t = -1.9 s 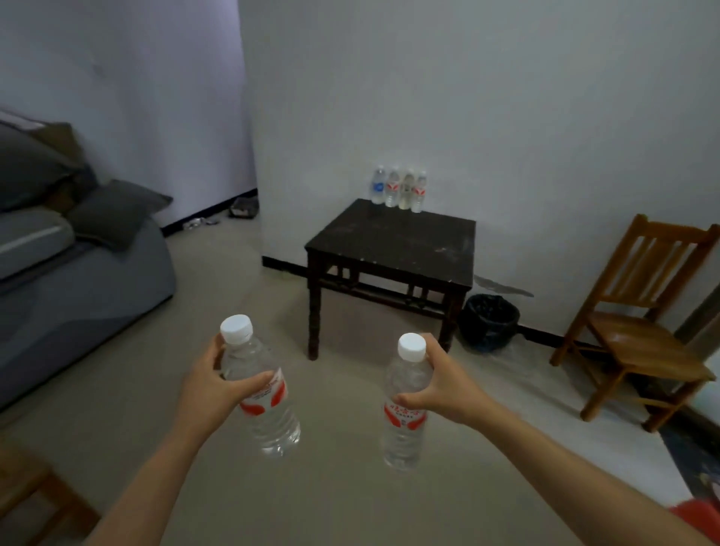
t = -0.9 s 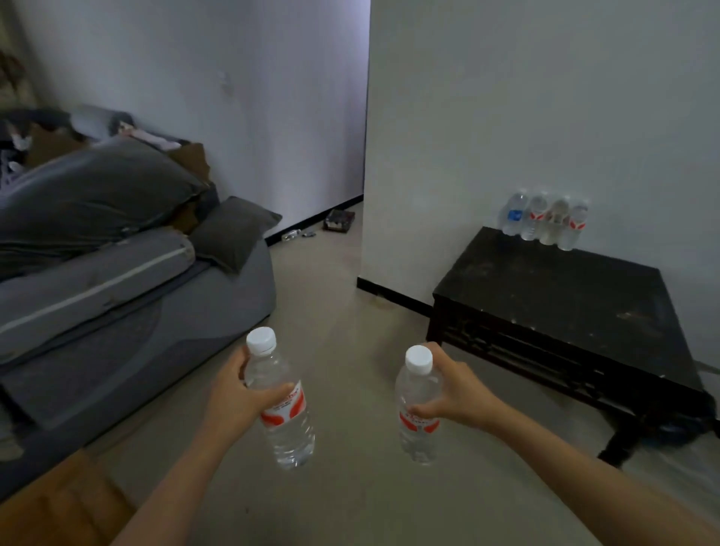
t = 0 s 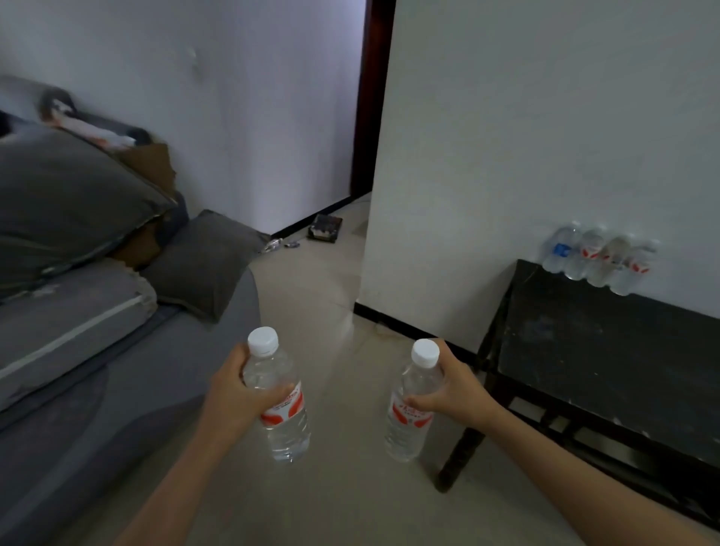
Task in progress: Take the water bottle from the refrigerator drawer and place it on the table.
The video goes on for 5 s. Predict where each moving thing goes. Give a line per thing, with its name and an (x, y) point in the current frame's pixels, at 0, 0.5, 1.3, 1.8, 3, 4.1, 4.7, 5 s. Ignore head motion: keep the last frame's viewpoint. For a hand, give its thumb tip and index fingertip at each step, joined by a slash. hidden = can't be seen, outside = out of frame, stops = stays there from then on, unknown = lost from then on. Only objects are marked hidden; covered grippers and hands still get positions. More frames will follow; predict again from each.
clear water bottle with red and white label: (279, 401) (324, 309) (408, 228) (448, 219) (563, 251) stops
clear water bottle with red and white label: (413, 403) (420, 340) (460, 254) (495, 256) (589, 257) stops
left hand: (302, 384)/(271, 348) (338, 293)/(330, 271) (417, 212)/(412, 209) (457, 210)/(454, 202) (575, 248)/(571, 236) (576, 249)/(575, 240) (562, 240)/(568, 232) (560, 232)/(564, 231)
right hand: (404, 397)/(410, 347) (414, 328)/(422, 295) (456, 243)/(471, 225) (491, 240)/(511, 230) (587, 248)/(595, 235) (594, 245)/(605, 243) (592, 242)/(610, 244) (590, 246)/(606, 249)

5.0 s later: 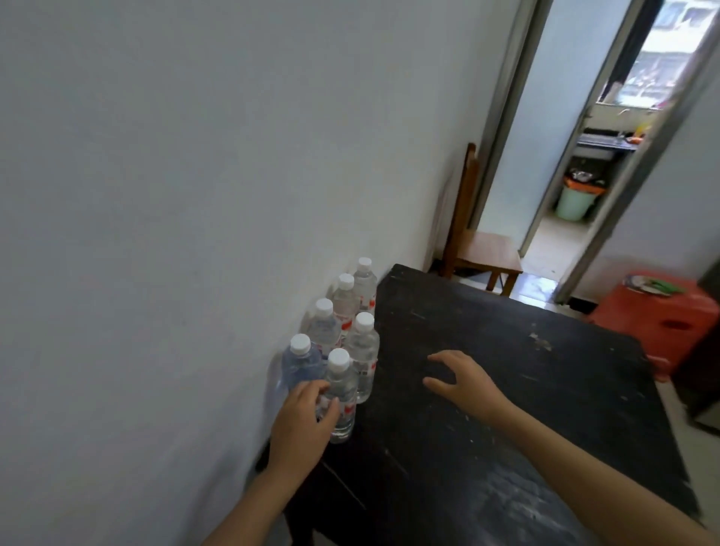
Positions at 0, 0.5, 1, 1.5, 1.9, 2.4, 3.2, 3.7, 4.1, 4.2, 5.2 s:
left hand: (335, 398)/(329, 384) (442, 415)/(442, 400) outside outside unknown
right hand: (422, 377)/(424, 351) (555, 461)/(568, 424) outside unknown

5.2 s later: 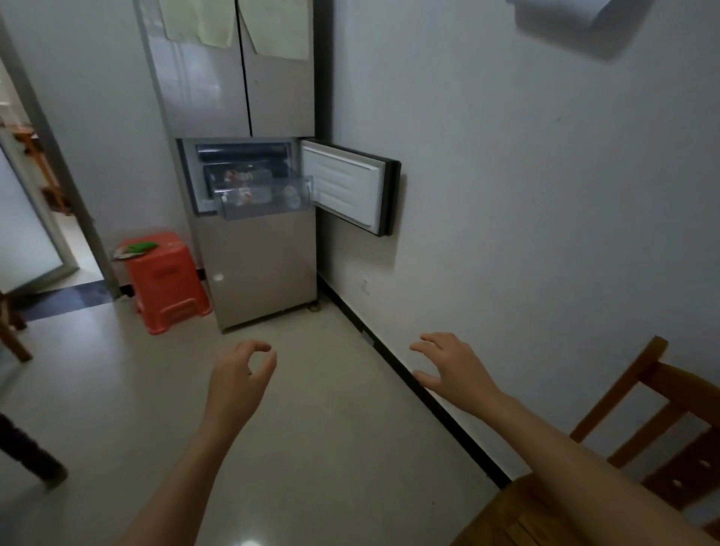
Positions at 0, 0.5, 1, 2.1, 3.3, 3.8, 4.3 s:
clear water bottle with red and white label: hidden hidden (246, 198) (246, 198) (246, 198) (246, 198) (239, 164)
left hand: (269, 353)/(268, 347) (260, 269)/(261, 266) (243, 231)/(245, 227) (258, 182)/(259, 180) (236, 179)/(233, 186) (232, 180)/(229, 182) (245, 160)/(227, 159)
right hand: (416, 376)/(414, 348) (359, 272)/(356, 253) (323, 233)/(319, 221) (301, 181)/(299, 172) (257, 184)/(253, 179) (243, 200)/(232, 192) (237, 166)/(233, 159)

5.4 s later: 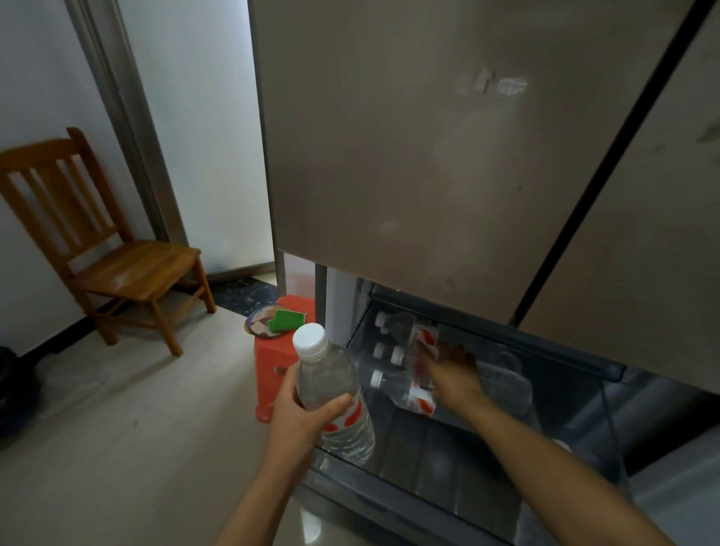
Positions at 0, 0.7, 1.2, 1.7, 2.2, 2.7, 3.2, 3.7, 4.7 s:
clear water bottle with red and white label: (335, 400) (378, 385) (235, 298) outside outside hidden hidden hidden hidden
clear water bottle with red and white label: (467, 377) (522, 407) (436, 312) (128, 435) outside outside hidden hidden hidden
left hand: (354, 402)/(330, 355) (396, 382)/(379, 340) (268, 280)/(238, 232) outside outside unknown
right hand: (434, 376)/(418, 336) (499, 403)/(558, 343) (420, 316)/(496, 226) (113, 434)/(110, 331) outside/(93, 498) outside unknown

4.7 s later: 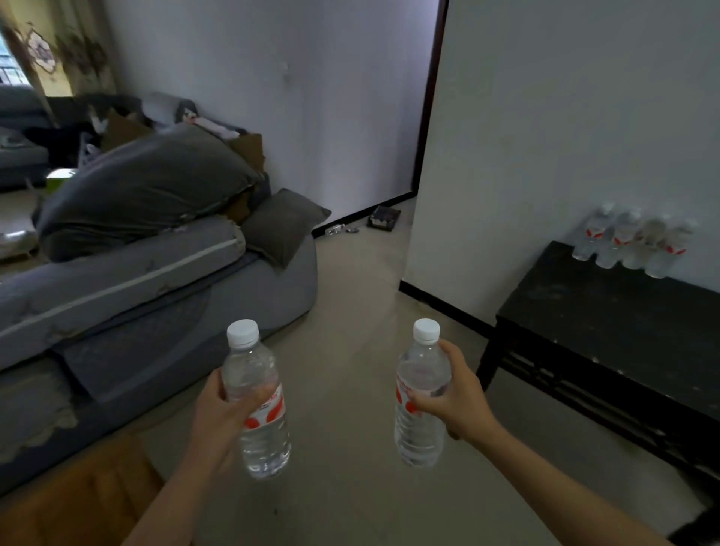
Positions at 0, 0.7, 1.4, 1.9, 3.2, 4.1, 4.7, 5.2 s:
clear water bottle with red and white label: (258, 403) (297, 277) (363, 230) (385, 202) (530, 213) (622, 228) (651, 235) (645, 237)
clear water bottle with red and white label: (421, 396) (384, 291) (425, 242) (434, 214) (571, 243) (622, 259) (654, 259) (657, 266)
left hand: (274, 384)/(255, 366) (311, 262)/(304, 261) (372, 224)/(369, 214) (394, 195)/(388, 191) (538, 217)/(538, 209) (635, 230)/(643, 225) (670, 238)/(669, 232) (661, 238)/(674, 227)
right hand: (402, 395)/(425, 342) (370, 287)/(391, 254) (415, 236)/(431, 214) (425, 209)/(443, 193) (563, 237)/(591, 229) (617, 250)/(649, 252) (649, 248)/(684, 251) (653, 254)/(686, 258)

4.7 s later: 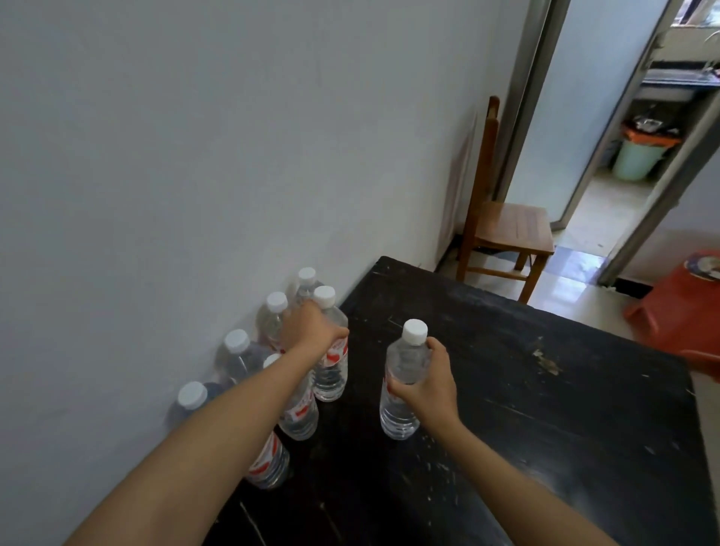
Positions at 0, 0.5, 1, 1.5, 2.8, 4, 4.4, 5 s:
clear water bottle with red and white label: (328, 349) (319, 356) (310, 365) (311, 361) (295, 363) (295, 363) (295, 363) hidden
clear water bottle with red and white label: (405, 382) (403, 374) (382, 385) (344, 329) (339, 338) (339, 338) (339, 338) hidden
left hand: (352, 328)/(320, 315) (331, 333)/(305, 298) (304, 340)/(306, 319) (303, 340)/(307, 323) (314, 338)/(313, 307) outside unknown
right hand: (386, 380)/(417, 337) (383, 372)/(413, 335) (379, 397)/(377, 345) (332, 336)/(352, 300) (416, 358)/(415, 319) outside unknown

